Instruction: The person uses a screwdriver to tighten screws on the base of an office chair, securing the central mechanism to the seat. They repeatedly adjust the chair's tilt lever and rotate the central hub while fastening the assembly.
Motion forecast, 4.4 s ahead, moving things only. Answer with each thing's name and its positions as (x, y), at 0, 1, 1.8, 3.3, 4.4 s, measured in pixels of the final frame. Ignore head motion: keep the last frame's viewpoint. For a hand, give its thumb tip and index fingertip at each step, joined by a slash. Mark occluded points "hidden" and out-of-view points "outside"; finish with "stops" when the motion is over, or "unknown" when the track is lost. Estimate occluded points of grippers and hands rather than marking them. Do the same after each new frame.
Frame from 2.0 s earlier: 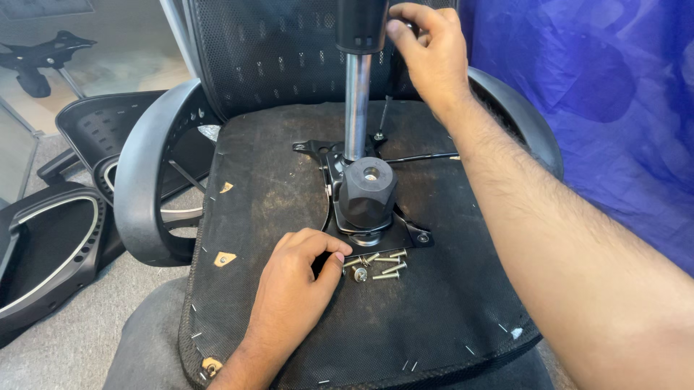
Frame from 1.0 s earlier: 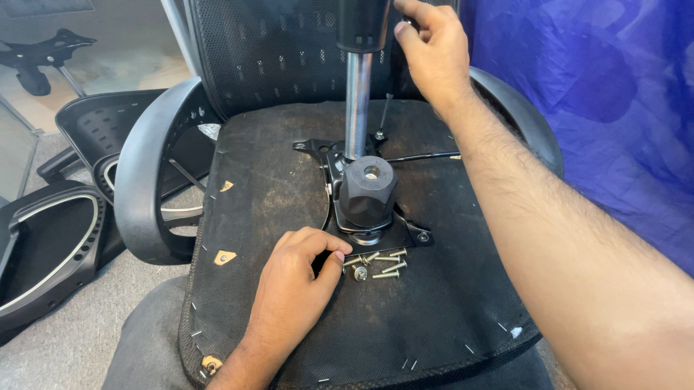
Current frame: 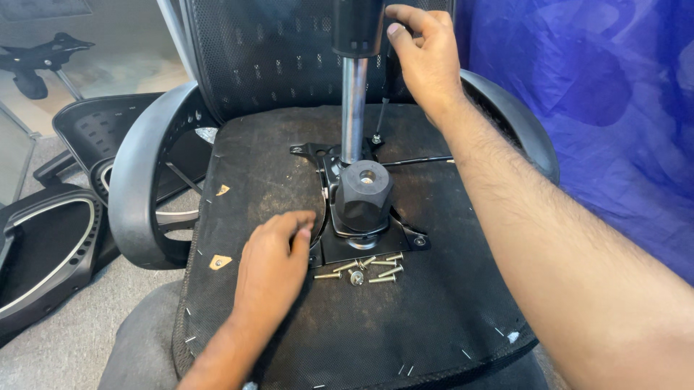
black-handled screwdriver: (391, 78) (391, 78) (388, 79) (391, 78) (390, 63)
left hand: (307, 226)/(310, 214) (332, 196)/(324, 178) (294, 199)/(304, 194) (313, 212)/(315, 214) (315, 213)/(316, 214)
right hand: (392, 29)/(388, 11) (393, 25)/(390, 17) (391, 28)/(384, 9) (394, 40)/(399, 9) (370, 60)/(382, 62)

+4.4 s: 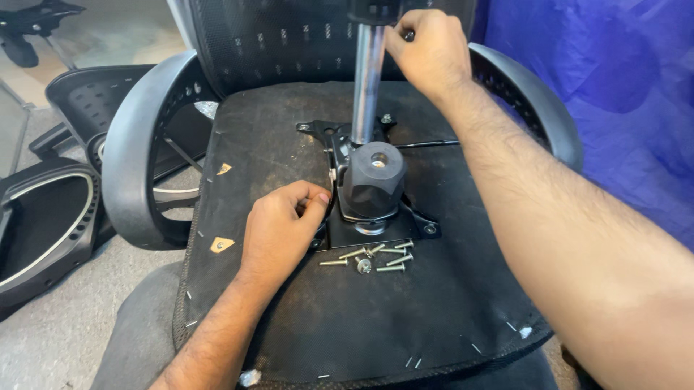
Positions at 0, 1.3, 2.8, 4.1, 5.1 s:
black-handled screwdriver: (409, 36) (435, 98) (443, 92) (440, 94) (485, 189)
silver screw with washer: (387, 119) hidden hidden hidden (421, 164)
right hand: (387, 32)/(400, 35) (386, 121)/(394, 106) (379, 117)/(394, 99) (392, 122)/(397, 101) (433, 161)/(431, 166)

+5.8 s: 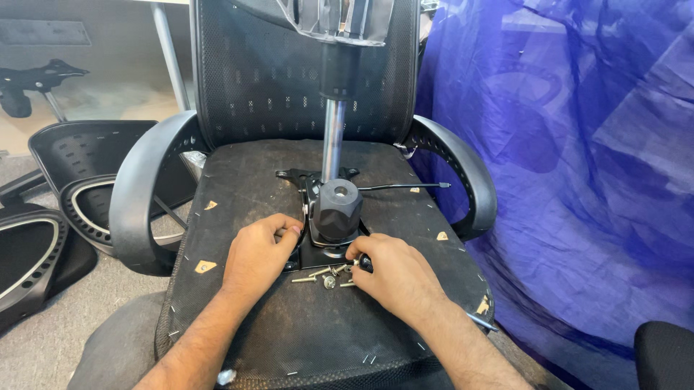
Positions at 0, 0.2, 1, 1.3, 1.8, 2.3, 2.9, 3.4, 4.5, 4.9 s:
black-handled screwdriver: (418, 288) (419, 290) (461, 135) (436, 130) (435, 137) stops
right hand: (356, 272)/(353, 259) (354, 274)/(354, 262) (461, 115)/(482, 72) (440, 111)/(459, 77) (438, 118)/(453, 88) (440, 118)/(455, 90) (435, 115)/(449, 91) (432, 104)/(436, 89) (451, 83)/(442, 101) (443, 93)/(442, 91)

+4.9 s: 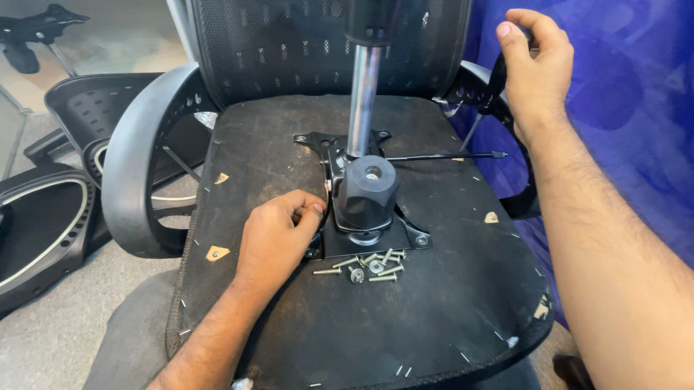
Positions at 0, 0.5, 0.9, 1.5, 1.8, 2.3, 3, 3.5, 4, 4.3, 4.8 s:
black-handled screwdriver: (490, 94) (499, 105) (492, 101) (491, 100) (490, 102) (495, 101) (492, 101) (492, 100) (488, 99) (484, 97) (481, 101)
right hand: (510, 32)/(507, 29) (531, 39)/(529, 28) (519, 37)/(512, 35) (512, 44)/(510, 30) (511, 46)/(509, 35) (519, 47)/(516, 31) (515, 44)/(513, 28) (508, 46)/(513, 27) (507, 43)/(511, 24) (502, 39)/(503, 27) (499, 40)/(497, 28)

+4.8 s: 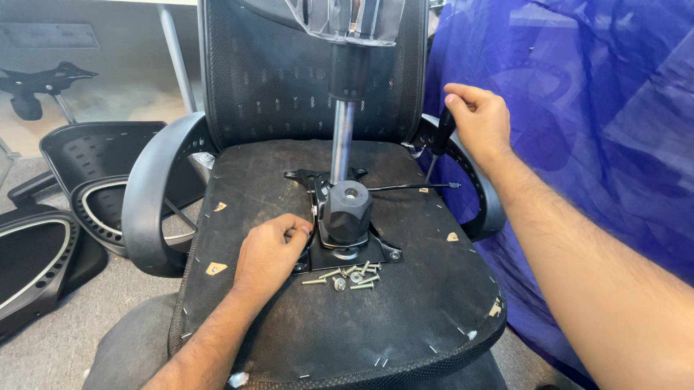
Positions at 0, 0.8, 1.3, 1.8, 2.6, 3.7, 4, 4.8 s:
right hand: (449, 97)/(448, 88) (451, 97)/(448, 88) (461, 96)/(455, 86) (463, 93)/(461, 83) (464, 97)/(460, 84) (463, 95)/(460, 87) (452, 100)/(449, 88) (462, 98)/(460, 91)

